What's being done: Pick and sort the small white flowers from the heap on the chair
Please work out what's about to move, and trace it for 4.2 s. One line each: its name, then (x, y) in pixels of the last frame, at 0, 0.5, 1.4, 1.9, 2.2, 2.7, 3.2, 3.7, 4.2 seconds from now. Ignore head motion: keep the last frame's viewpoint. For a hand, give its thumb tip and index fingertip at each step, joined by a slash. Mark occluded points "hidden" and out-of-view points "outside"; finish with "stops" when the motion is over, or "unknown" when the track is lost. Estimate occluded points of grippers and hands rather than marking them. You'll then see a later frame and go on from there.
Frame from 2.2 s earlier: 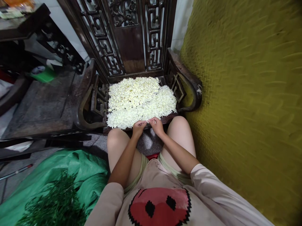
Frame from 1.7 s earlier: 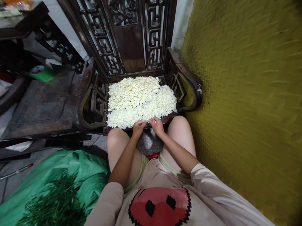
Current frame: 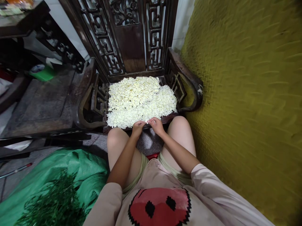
left hand: (145, 122)/(147, 124) (145, 122)/(146, 124) (149, 124)/(147, 118) (148, 123)/(147, 117) (148, 123)/(147, 117) (148, 124)/(147, 118) (148, 125)/(147, 119) stops

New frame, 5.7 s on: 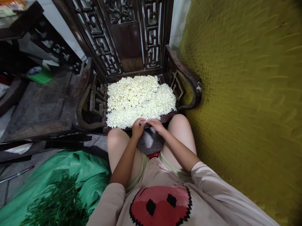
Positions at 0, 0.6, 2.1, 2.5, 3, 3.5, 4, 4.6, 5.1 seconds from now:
right hand: (146, 121)/(145, 122) (146, 121)/(145, 122) (146, 121)/(145, 123) (147, 121)/(150, 126) (147, 122)/(150, 126) (146, 121)/(150, 127) (147, 122)/(148, 127) (149, 121)/(148, 123) (149, 120)/(148, 122)

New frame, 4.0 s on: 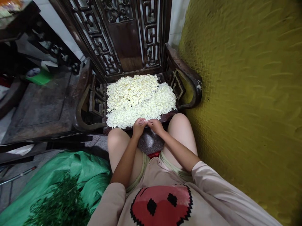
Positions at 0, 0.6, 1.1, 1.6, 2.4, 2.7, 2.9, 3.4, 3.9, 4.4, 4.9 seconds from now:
right hand: (147, 122)/(149, 127) (149, 121)/(148, 122) (149, 120)/(149, 121) (148, 120)/(148, 122) (148, 120)/(148, 121) (146, 121)/(147, 121) (147, 121)/(147, 122) stops

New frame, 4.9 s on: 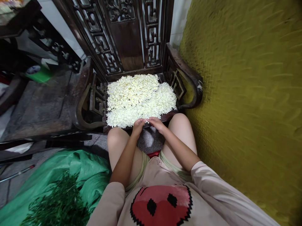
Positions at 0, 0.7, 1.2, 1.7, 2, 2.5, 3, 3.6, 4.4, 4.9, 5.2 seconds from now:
small bunch of white flowers: (147, 121) (152, 120) (152, 120) (152, 120) (152, 120) stops
left hand: (147, 119)/(146, 122) (146, 119)/(144, 121) (145, 118)/(146, 122) (145, 119)/(146, 121) (145, 118)/(146, 120) (145, 119)/(145, 121) (130, 115)/(131, 115) (147, 121)/(145, 120) (148, 120)/(147, 121) (142, 116)/(141, 119) (138, 115)/(138, 118)

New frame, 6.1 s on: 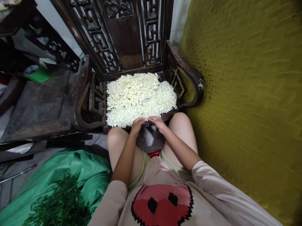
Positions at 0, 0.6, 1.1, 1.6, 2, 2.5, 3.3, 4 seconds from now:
small bunch of white flowers: (155, 119) (152, 120) (150, 121) (150, 121) (147, 120) stops
left hand: (146, 119)/(145, 120) (132, 114)/(133, 116) (148, 120)/(147, 119) (149, 121)/(149, 121) (146, 118)/(146, 120) (148, 120)/(148, 120) (147, 119)/(147, 120) (146, 118)/(146, 120)

